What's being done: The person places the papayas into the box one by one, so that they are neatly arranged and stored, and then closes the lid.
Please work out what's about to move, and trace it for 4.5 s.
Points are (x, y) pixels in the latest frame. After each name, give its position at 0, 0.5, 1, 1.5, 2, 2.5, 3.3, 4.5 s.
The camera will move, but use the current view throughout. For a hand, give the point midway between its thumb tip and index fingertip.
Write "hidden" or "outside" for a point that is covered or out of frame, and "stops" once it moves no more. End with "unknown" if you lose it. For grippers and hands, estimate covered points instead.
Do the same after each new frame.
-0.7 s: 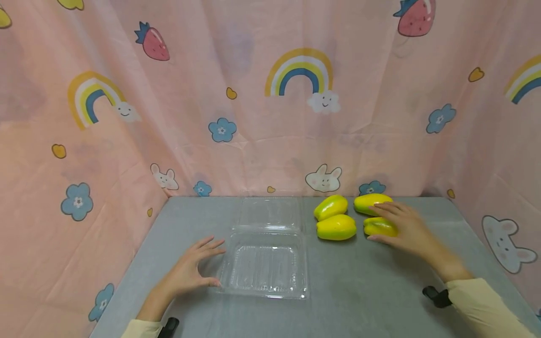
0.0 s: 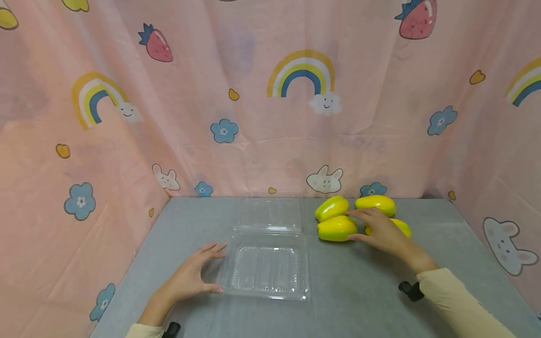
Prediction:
yellow-green papaya: (337, 229) (337, 229) (337, 229) (337, 229) (338, 230) (339, 227) (335, 225) (317, 226)
right hand: (354, 224) (348, 224) (347, 224) (348, 224) (348, 225) (350, 224) (346, 221) (329, 223)

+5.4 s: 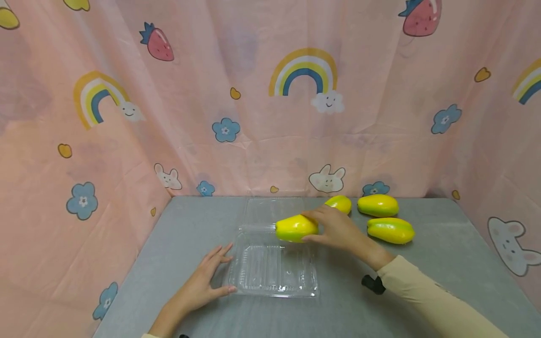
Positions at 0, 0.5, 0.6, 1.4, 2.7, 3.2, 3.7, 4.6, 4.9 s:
yellow-green papaya: (297, 228) (287, 228) (285, 228) (268, 226) (253, 236) (253, 240) (252, 243) stops
right hand: (309, 226) (298, 226) (297, 226) (279, 224) (265, 232) (264, 236) (265, 240) stops

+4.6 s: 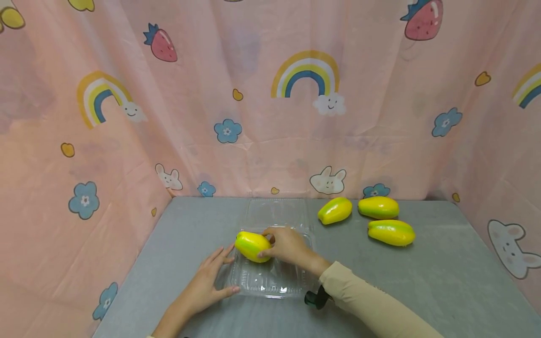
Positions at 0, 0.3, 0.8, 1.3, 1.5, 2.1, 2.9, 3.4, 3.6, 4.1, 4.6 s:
right hand: (267, 244) (267, 244) (267, 244) (268, 244) (269, 244) (268, 245) (269, 245) (269, 245) (270, 244) (277, 240) (298, 226)

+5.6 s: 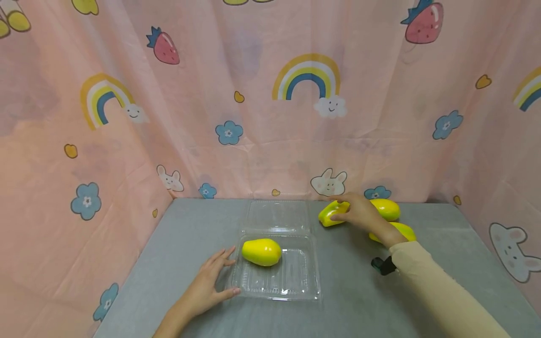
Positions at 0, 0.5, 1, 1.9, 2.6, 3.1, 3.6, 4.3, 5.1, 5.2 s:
yellow-green papaya: (335, 213) (335, 213) (335, 213) (335, 214) (335, 217) (335, 216) (334, 217) (313, 228) (289, 249) (289, 249)
right hand: (337, 207) (343, 205) (343, 206) (342, 208) (344, 211) (344, 211) (342, 213) (323, 226) (298, 246) (298, 248)

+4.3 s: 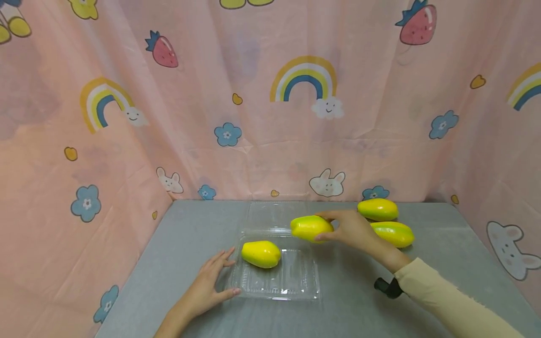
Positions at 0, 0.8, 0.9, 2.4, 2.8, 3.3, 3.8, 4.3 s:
yellow-green papaya: (311, 228) (287, 248) stops
left hand: (245, 267) (245, 267) (245, 267) (246, 270) (246, 268) (245, 267) (245, 265) (251, 254)
right hand: (322, 226) (297, 246) (297, 247) (303, 252) (303, 246) (304, 247) (304, 247) (309, 248)

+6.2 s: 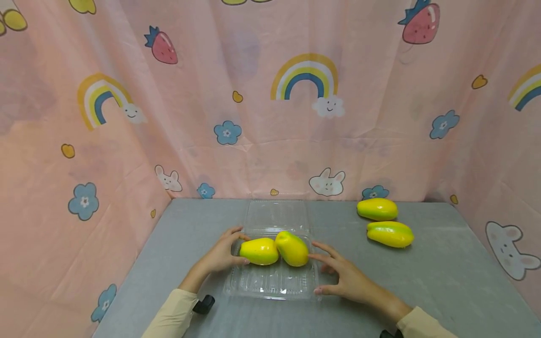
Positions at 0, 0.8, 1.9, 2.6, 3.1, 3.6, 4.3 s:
left hand: (258, 251) (259, 248) (257, 239) (257, 241) (255, 239) (239, 251) (242, 274)

